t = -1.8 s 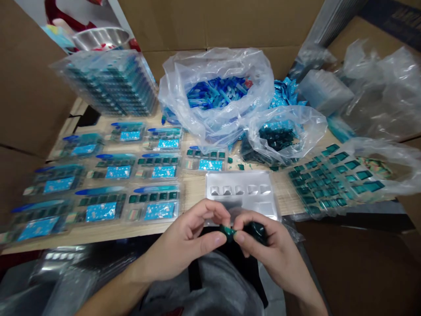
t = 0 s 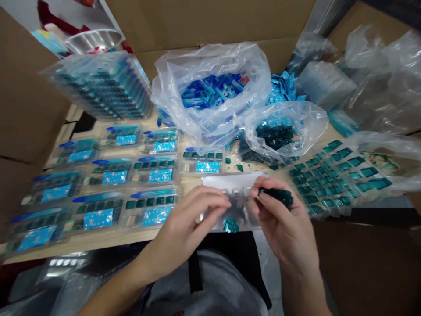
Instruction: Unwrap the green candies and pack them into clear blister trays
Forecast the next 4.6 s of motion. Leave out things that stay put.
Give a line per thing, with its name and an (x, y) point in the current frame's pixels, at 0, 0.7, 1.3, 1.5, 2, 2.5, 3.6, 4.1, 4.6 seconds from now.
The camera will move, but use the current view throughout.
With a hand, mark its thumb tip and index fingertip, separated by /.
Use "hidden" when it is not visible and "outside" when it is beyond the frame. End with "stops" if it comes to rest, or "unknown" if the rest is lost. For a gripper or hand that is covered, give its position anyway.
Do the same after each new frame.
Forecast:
handful of green candies: (276, 197) (263, 232) (262, 237) (254, 250) (248, 239) (246, 233) (253, 212) (273, 216) (267, 222)
green square candy: hidden (240, 226) (237, 218) (227, 217) (217, 223) hidden (234, 198) (245, 210) (235, 213)
left hand: (223, 210)/(234, 209) (228, 228)/(240, 225) (228, 228)/(236, 222) (218, 219)/(233, 215) (210, 220)/(222, 219) (210, 221)/(226, 225) (228, 196)/(231, 194) (239, 212)/(251, 199) (243, 219)/(239, 208)
right hand: (257, 191)/(262, 186) (239, 225)/(239, 226) (242, 225)/(239, 228) (234, 230)/(229, 237) (226, 226)/(216, 222) (226, 229)/(218, 220) (233, 210)/(224, 184) (249, 210)/(242, 199) (238, 215)/(230, 217)

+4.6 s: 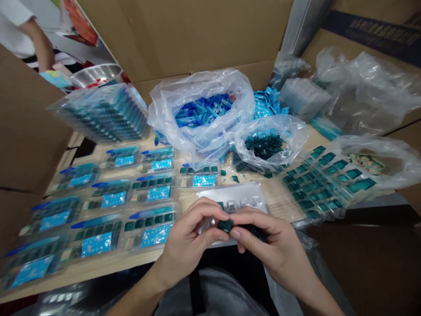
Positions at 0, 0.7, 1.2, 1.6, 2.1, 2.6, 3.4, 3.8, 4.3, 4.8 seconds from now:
handful of green candies: (255, 232) (270, 221) (308, 211) (298, 206) (264, 181) (260, 173) (264, 209) (260, 210) (269, 207) (271, 199)
green square candy: (225, 226) (245, 225) (230, 216) (232, 204) (233, 206) hidden hidden hidden (221, 205) (221, 205)
green square candy: hidden hidden hidden hidden hidden (250, 185) (248, 205) (243, 209) (230, 204) (230, 204)
left hand: (231, 231)/(229, 220) (241, 234)/(254, 221) (229, 222)/(236, 214) (230, 203)/(237, 199) (234, 201)/(242, 191) (243, 190)/(251, 180) (237, 208)/(249, 209) (233, 211)/(244, 210) (202, 198)/(214, 191) (217, 207)/(230, 202)
right hand: (228, 227)/(222, 231) (253, 208)/(251, 224) (292, 197)/(287, 202) (277, 194)/(274, 196) (258, 174)/(251, 164) (257, 166)/(260, 157) (246, 210)/(241, 199) (243, 211)/(235, 202) (249, 203)/(244, 200) (262, 199)/(251, 177)

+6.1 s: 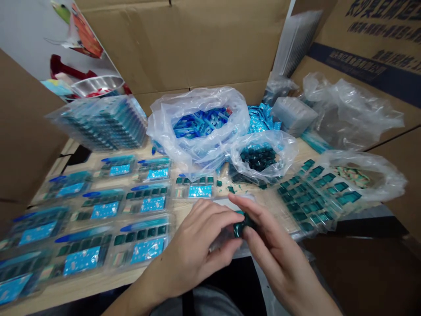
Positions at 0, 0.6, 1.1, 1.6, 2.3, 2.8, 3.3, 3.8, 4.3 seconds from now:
clear blister tray: (227, 219) (227, 219) (227, 219) (227, 219) (227, 219) (227, 219) (227, 219) (227, 219) (229, 229)
handful of green candies: (246, 224) (237, 239) (231, 234) hidden hidden hidden hidden hidden hidden
green square candy: hidden hidden hidden (259, 249) (224, 283) (256, 212) (250, 214) stops
left hand: (236, 236)/(243, 224) (219, 236)/(240, 231) (219, 230)/(225, 228) (186, 206)/(195, 201) (210, 266)/(224, 274) (222, 252)/(222, 265) (220, 254)/(220, 265) (217, 253)/(220, 265) (221, 251)/(218, 265)
right hand: (243, 231)/(235, 201) (241, 234)/(232, 227) (241, 235)/(233, 230) (266, 247)/(260, 250) (218, 291)/(217, 282) (255, 211)/(251, 209) (253, 216)/(249, 216) (268, 213)/(263, 203) (264, 252)/(258, 218)

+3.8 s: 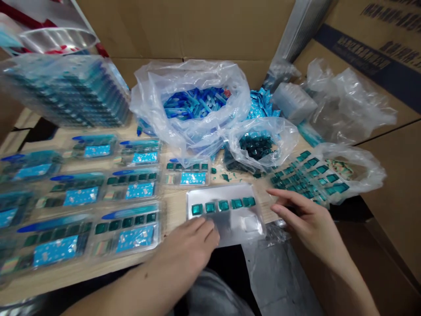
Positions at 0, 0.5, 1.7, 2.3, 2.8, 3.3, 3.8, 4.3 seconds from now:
clear blister tray: (225, 216) (226, 217) (224, 215) (230, 219) (229, 215) (226, 216) (231, 220) (225, 225)
green square candy: (224, 205) (223, 206) (222, 206) (227, 210) (224, 209) (222, 208) (227, 210) (227, 216)
green square candy: (237, 204) (236, 204) (235, 203) (241, 207) (238, 206) (236, 204) (242, 209) (243, 216)
green square candy: (249, 202) (247, 201) (244, 200) (249, 200) (248, 198) (246, 197) (254, 203) (253, 212)
left hand: (213, 240)/(215, 250) (217, 238)/(214, 251) (219, 233)/(220, 240) (225, 243)/(231, 258) (230, 242)/(232, 258) (231, 241)/(231, 250) (232, 245)/(232, 256) (228, 259)/(231, 275)
right hand: (267, 203)/(261, 192) (259, 239)/(253, 206) (249, 235)/(252, 202) (250, 249)/(240, 228) (247, 251)/(243, 233) (245, 250)/(239, 232) (248, 248)/(245, 228) (266, 232)/(257, 226)

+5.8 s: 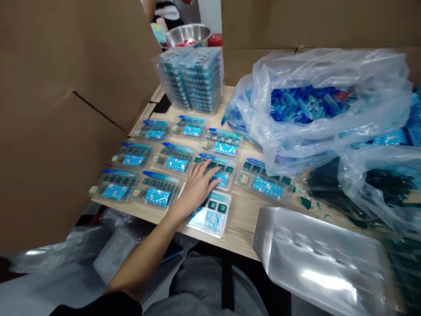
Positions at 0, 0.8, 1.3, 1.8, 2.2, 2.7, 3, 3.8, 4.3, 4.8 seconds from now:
green square candy: hidden hidden hidden hidden hidden (409, 296) (389, 287) (398, 291) stops

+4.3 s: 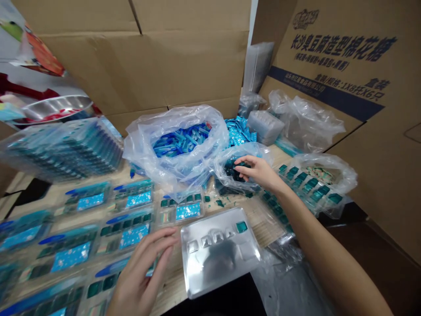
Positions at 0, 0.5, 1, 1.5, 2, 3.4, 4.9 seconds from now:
handful of green candies: (241, 169) (223, 231) (229, 245) (245, 236) (271, 231) (255, 232) (264, 221)
green square candy: hidden hidden (204, 243) (202, 240) (229, 231) stops
left hand: (166, 252)/(179, 244) (210, 238)/(216, 230) (199, 239)/(201, 241) (197, 242)/(196, 234) (227, 234)/(231, 229) (220, 199)/(226, 197) (223, 239)/(210, 232)
right hand: (232, 167)/(232, 168) (219, 238)/(209, 216) (220, 248)/(214, 240) (242, 229)/(237, 229) (271, 224)/(263, 213) (247, 234)/(242, 224) (251, 221)/(248, 211)

